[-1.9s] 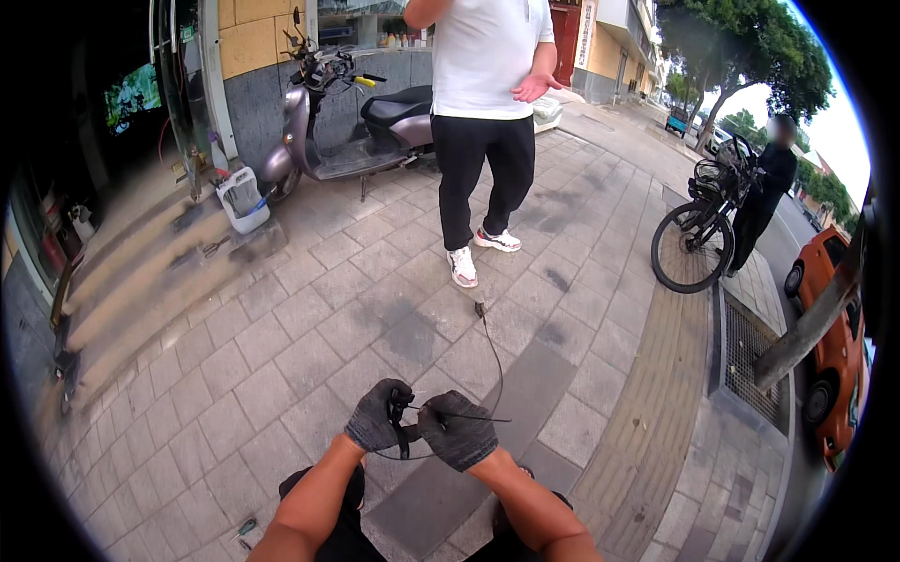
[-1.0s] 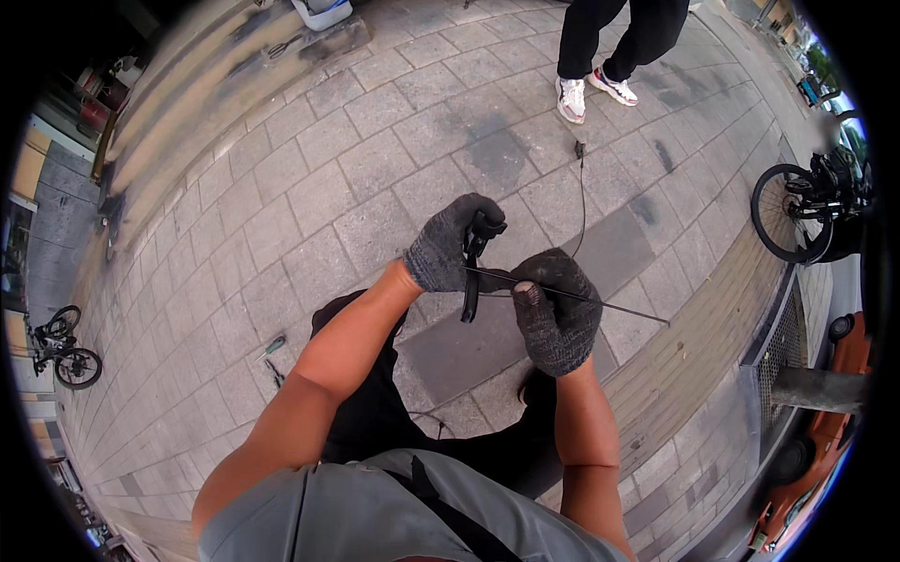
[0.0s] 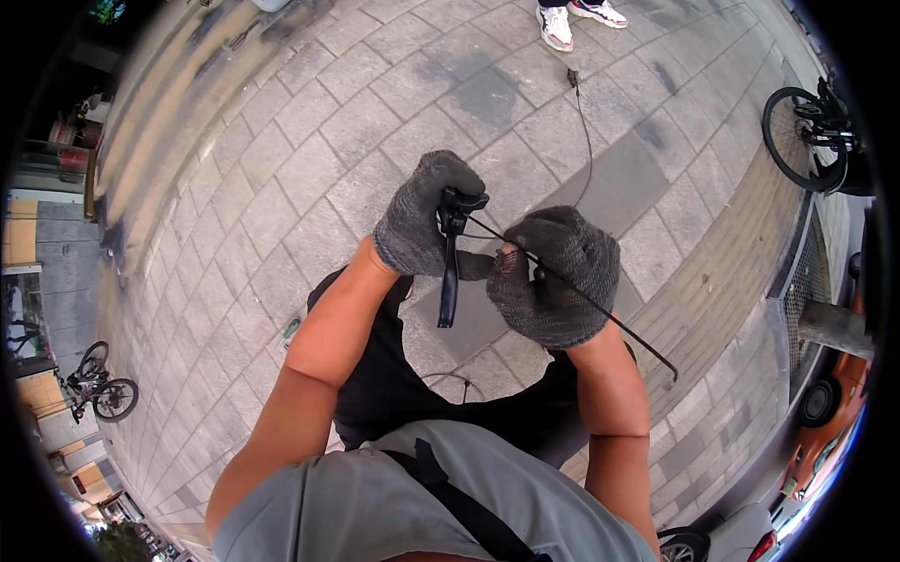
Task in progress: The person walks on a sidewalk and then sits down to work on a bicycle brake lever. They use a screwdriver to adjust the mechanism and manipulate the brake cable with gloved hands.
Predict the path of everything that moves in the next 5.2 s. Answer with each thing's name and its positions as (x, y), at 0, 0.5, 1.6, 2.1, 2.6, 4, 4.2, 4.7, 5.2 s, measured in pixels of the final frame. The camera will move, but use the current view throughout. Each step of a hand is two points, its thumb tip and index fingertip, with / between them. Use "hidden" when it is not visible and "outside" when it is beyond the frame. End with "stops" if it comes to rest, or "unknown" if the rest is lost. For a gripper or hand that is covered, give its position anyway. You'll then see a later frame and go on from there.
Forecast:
black brake lever with cable: (451, 225) (461, 228) (454, 226) (442, 228) (430, 228) (455, 239) (458, 239) (443, 251) (432, 266)
long black hex key: (574, 288) (565, 295) (629, 216) (614, 232) (574, 319) (535, 303) (551, 278) (582, 351) (564, 394)
left hand: (492, 263)/(477, 192) (486, 252)/(486, 196) (500, 260)/(481, 181) (495, 271)/(469, 185) (484, 263)/(459, 188) (492, 264)/(485, 203) (496, 267)/(488, 212) (493, 292)/(473, 215) (482, 298)/(457, 243)
right hand: (511, 251)/(515, 240) (492, 254)/(503, 239) (576, 204)/(577, 199) (563, 220)/(567, 214) (487, 270)/(491, 258) (473, 283)/(476, 262) (482, 281)/(486, 256) (501, 316)/(501, 301) (495, 342)/(491, 331)

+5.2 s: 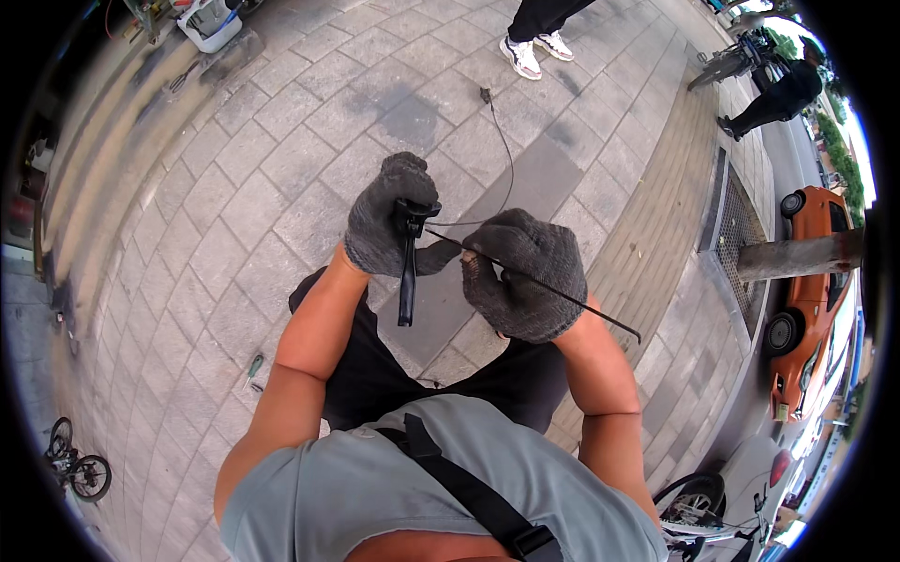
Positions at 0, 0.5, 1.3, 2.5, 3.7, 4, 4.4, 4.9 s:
black brake lever with cable: (412, 225) (417, 226) (420, 210) (434, 210) (437, 200) (439, 198) (440, 199) (434, 194)
long black hex key: (537, 282) (539, 286) (542, 263) (565, 250) (483, 253) (492, 229) (560, 145) (508, 158)
left hand: (452, 246)/(431, 200) (453, 245)/(440, 205) (459, 242)/(438, 176) (467, 225)/(447, 175) (461, 203)/(442, 163) (456, 203)/(447, 167) (460, 205)/(451, 170) (446, 197)/(443, 163)
right hand: (475, 261)/(473, 244) (479, 264)/(479, 244) (481, 248)/(485, 233) (505, 239)/(502, 231) (439, 263)/(444, 260) (456, 243)/(453, 236) (532, 140)/(501, 154) (475, 188)/(471, 189)

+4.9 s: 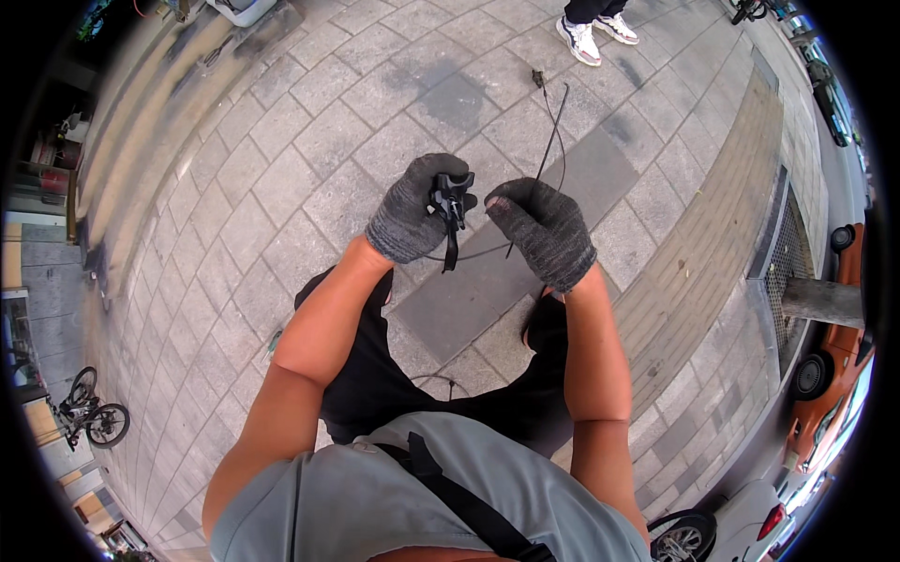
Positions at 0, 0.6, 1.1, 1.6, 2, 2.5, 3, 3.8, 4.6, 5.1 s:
black brake lever with cable: (450, 202) (454, 197) (453, 201) (451, 203) (446, 198) (451, 204) (453, 197) (452, 181) (449, 188) (452, 192)
long black hex key: (540, 169) (521, 175) (483, 206) (503, 175) (583, 190) (562, 193) (557, 188) (495, 191) stops
small red-handled screwdriver: hidden hidden hidden hidden (543, 263) (525, 268) (507, 272) hidden hidden hidden
left hand: (466, 206)/(461, 167) (470, 205)/(464, 163) (448, 210)/(465, 170) (451, 212)/(464, 171) (458, 211)/(463, 169) (444, 210)/(465, 171) (462, 208)/(464, 164) (440, 184)/(454, 141) (439, 195)/(461, 151) (444, 192)/(464, 153)
right hand: (495, 204)/(492, 202) (471, 228)/(475, 210) (470, 241)/(471, 203) (469, 231)/(477, 205) (536, 181)/(514, 192) (508, 188)/(491, 200) (533, 173)/(500, 189) (472, 210)/(477, 193) (480, 194)/(471, 210) (485, 202)/(487, 199)

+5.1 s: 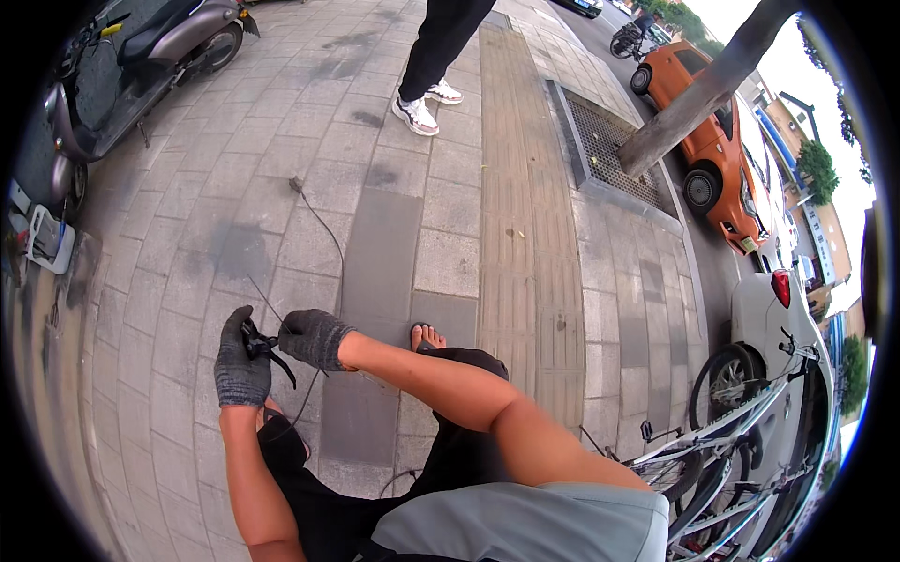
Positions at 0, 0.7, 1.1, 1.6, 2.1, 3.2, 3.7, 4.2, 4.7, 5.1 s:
long black hex key: (281, 322) (285, 323) (280, 322) (279, 321) (299, 330) hidden (351, 316) stops
small red-handled screwdriver: hidden hidden hidden (350, 388) (374, 371) (331, 366) (295, 395) stops
right hand: (285, 337)/(289, 332) (291, 348)/(295, 343) (290, 330)/(292, 343) (291, 351)/(292, 346) (299, 336)/(304, 340) (305, 337)/(300, 330) (283, 356)/(285, 358) stops

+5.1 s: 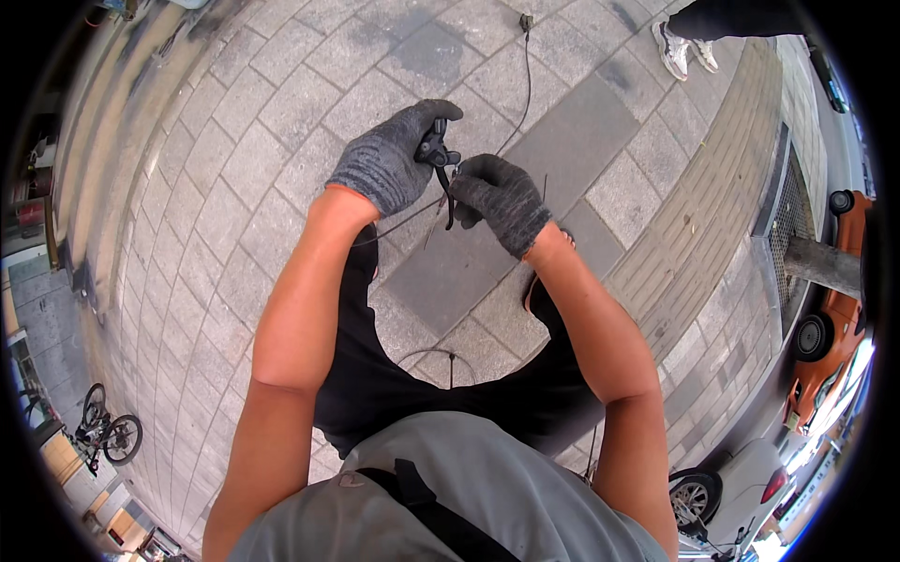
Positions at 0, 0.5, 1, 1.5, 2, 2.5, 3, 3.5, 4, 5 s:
left hand: (420, 157)/(452, 115) (424, 164)/(451, 120) (424, 150)/(449, 102) (427, 153)/(453, 112) (422, 156)/(450, 113) (438, 172)/(458, 117) (443, 170)/(450, 129) (441, 179)/(453, 144) (444, 171)/(452, 138) (455, 175)/(461, 143)
right hand: (455, 183)/(456, 181) (455, 178)/(455, 177) (460, 162)/(458, 174) (478, 161)/(460, 177) (472, 166)/(460, 186) (463, 184)/(456, 188) (466, 171)/(451, 183) (459, 190)/(457, 187) (464, 177)/(457, 182) (469, 187)/(463, 184)

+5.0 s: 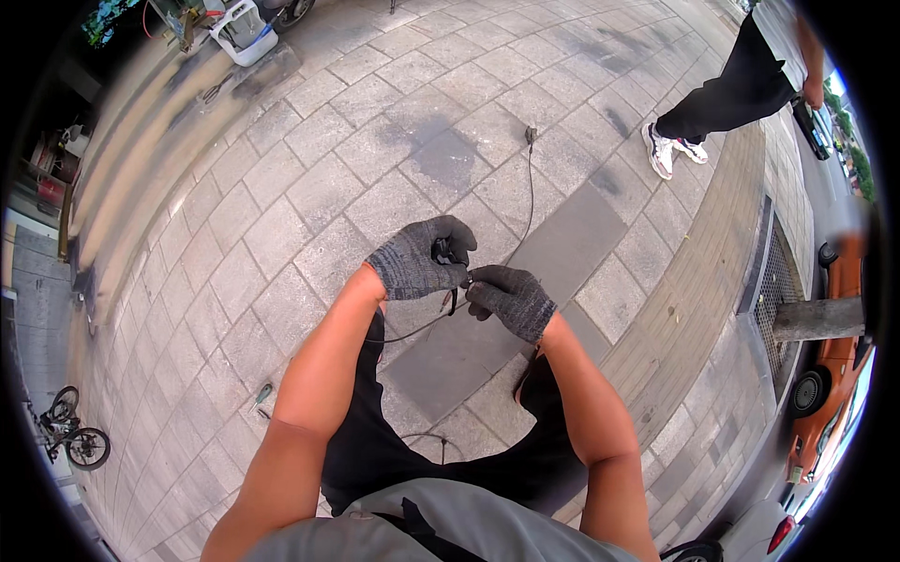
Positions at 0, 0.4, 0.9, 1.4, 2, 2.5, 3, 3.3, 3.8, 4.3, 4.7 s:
black brake lever with cable: (450, 260) (459, 264) (446, 251) (448, 254) (458, 252) (462, 263) (460, 270) (462, 273) (463, 275) (463, 274) (469, 298)
small round metal brake piston: (468, 280) (472, 275) (476, 268) (478, 269) (496, 266) (506, 269) (501, 268) (506, 262) (511, 260) (509, 257) (528, 255)
left hand: (463, 277)/(469, 251) (469, 283)/(476, 259) (462, 275)/(469, 243) (460, 274)/(471, 240) (467, 270)/(477, 229) (474, 290)/(480, 227) (464, 294)/(481, 242) (467, 289)/(484, 252) (469, 292)/(485, 257) (470, 287)/(485, 256) (475, 312)/(482, 286)
right hand: (473, 288)/(467, 284) (473, 294)/(475, 290) (468, 285)/(472, 278) (472, 283)/(474, 277) (491, 279)/(488, 271) (503, 283)/(503, 270) (499, 281)/(496, 272) (504, 274)/(502, 265) (508, 275)/(508, 264) (506, 271)/(502, 262) (521, 269)/(520, 259)

